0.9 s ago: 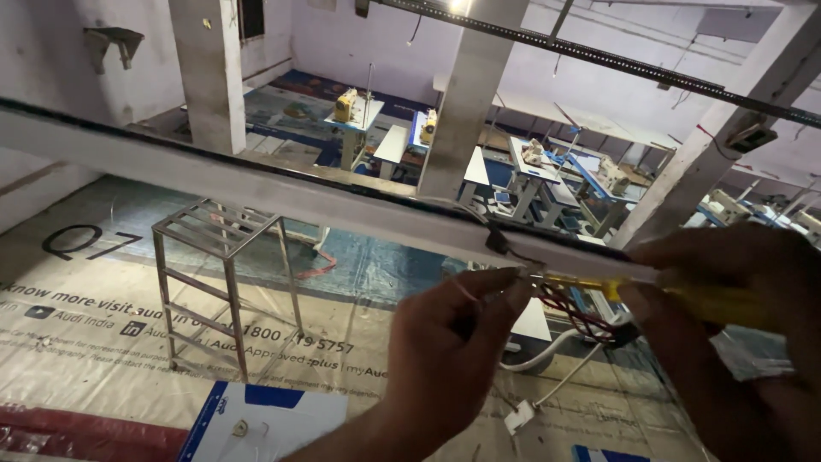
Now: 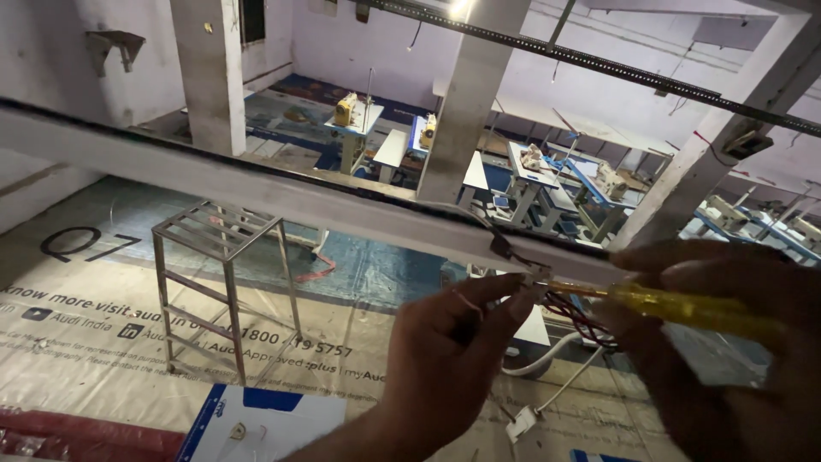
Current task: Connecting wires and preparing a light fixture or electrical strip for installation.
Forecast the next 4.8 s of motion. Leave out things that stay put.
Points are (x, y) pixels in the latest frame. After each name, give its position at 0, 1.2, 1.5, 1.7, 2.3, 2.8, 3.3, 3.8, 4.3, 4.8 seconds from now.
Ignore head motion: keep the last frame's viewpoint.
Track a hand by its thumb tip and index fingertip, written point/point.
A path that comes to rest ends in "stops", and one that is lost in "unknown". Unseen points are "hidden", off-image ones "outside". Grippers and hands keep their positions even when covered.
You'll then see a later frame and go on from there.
yellow screwdriver: (667, 304) (675, 319) (674, 320) (676, 321) (669, 317) (668, 322) (658, 326) (655, 319) (651, 316) (651, 313)
small white wire connector: (538, 278) (534, 283) (534, 282) (534, 282) (527, 281) (527, 281) (521, 281) (520, 282) stops
left hand: (522, 300)/(531, 289) (517, 301)/(519, 287) (517, 302)/(519, 288) (519, 304)/(519, 287) (511, 304)/(513, 287) (513, 304)/(513, 288) (506, 306)/(509, 286) (508, 306)/(510, 285) (505, 304)/(507, 287) (503, 308)/(506, 292)
right hand: (614, 304)/(666, 259) (624, 326)/(684, 268) (634, 323)/(696, 279) (635, 321)/(688, 281) (632, 314)/(683, 281) (623, 322)/(671, 284) (628, 324)/(669, 308) (612, 313)/(649, 297) (610, 313)/(656, 281) unknown

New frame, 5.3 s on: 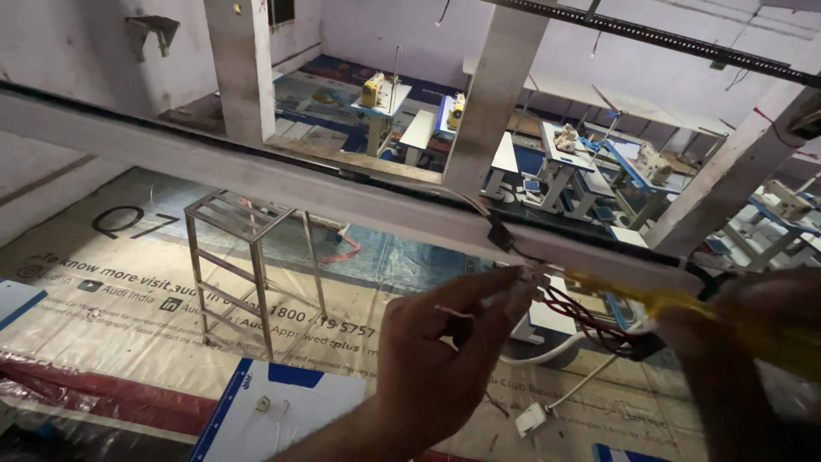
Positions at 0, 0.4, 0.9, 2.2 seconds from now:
yellow screwdriver: (688, 309) (685, 338) (685, 342) hidden
right hand: (765, 355)/(780, 358) (646, 329)/(710, 312) (618, 338)/(679, 289) unknown

